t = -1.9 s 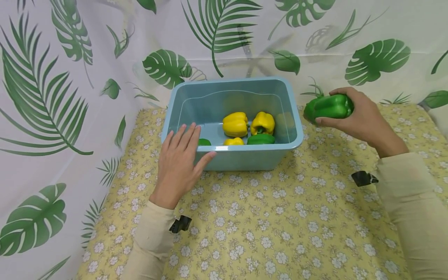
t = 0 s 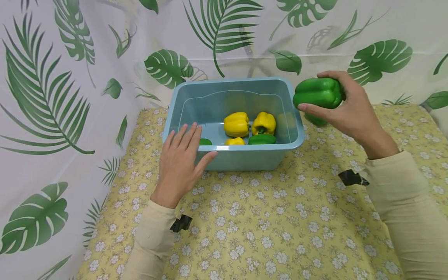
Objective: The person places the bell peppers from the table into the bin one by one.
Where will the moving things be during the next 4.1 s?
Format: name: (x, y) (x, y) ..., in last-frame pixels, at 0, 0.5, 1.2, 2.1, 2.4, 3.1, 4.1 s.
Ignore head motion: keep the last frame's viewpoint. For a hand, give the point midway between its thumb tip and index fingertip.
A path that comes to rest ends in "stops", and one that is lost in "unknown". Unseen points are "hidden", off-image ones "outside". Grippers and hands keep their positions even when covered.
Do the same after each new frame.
green bell pepper: (318, 94) (312, 94) (306, 95) (303, 95) (301, 96) (295, 97) (213, 128)
right hand: (310, 95) (306, 95) (300, 97) (296, 98) (295, 98) (294, 98) (308, 90)

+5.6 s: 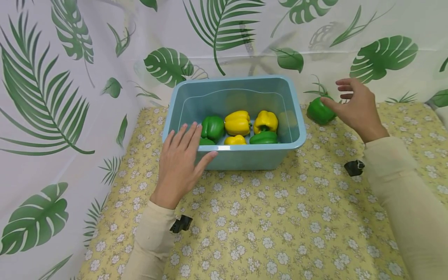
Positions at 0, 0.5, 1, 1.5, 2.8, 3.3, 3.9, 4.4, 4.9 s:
green bell pepper: (321, 111) (321, 111) (321, 111) (322, 108) (317, 111) (315, 113) (316, 115) (317, 118) (316, 120)
right hand: (328, 93) (329, 100) (327, 103) (323, 108) (315, 114) (314, 118) (314, 114) (315, 119) (314, 121)

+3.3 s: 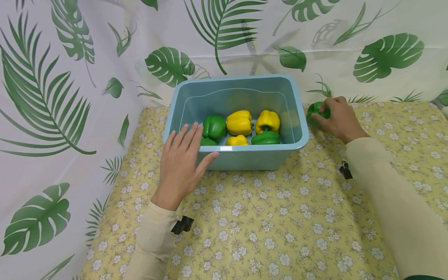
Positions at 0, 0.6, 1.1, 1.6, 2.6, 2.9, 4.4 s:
green bell pepper: (318, 113) (319, 115) (320, 118) (319, 120) (320, 125) (321, 127) (338, 103)
right hand: (316, 117) (317, 113) (318, 119) (317, 121) (318, 125) (317, 128) (332, 99)

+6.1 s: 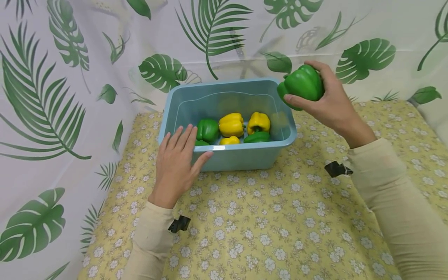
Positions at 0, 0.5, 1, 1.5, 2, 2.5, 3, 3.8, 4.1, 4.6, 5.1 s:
green bell pepper: (208, 130) (208, 130) (208, 130) (208, 130) (208, 130) (208, 130) (208, 130) (207, 130) (212, 129) (239, 127) (248, 129)
green bell pepper: (301, 86) (291, 89) (286, 92) (274, 105) (241, 138) (241, 138) (241, 138) (241, 138) (248, 138) (277, 138) (287, 139)
light blue plastic bin: (228, 124) (228, 124) (228, 124) (228, 124) (228, 124) (228, 124) (228, 124) (229, 125) (236, 125) (268, 123) (280, 124)
right hand: (298, 84) (287, 88) (282, 91) (283, 90) (294, 82) (303, 79) (299, 94) (287, 111) (295, 112) (329, 112) (339, 114)

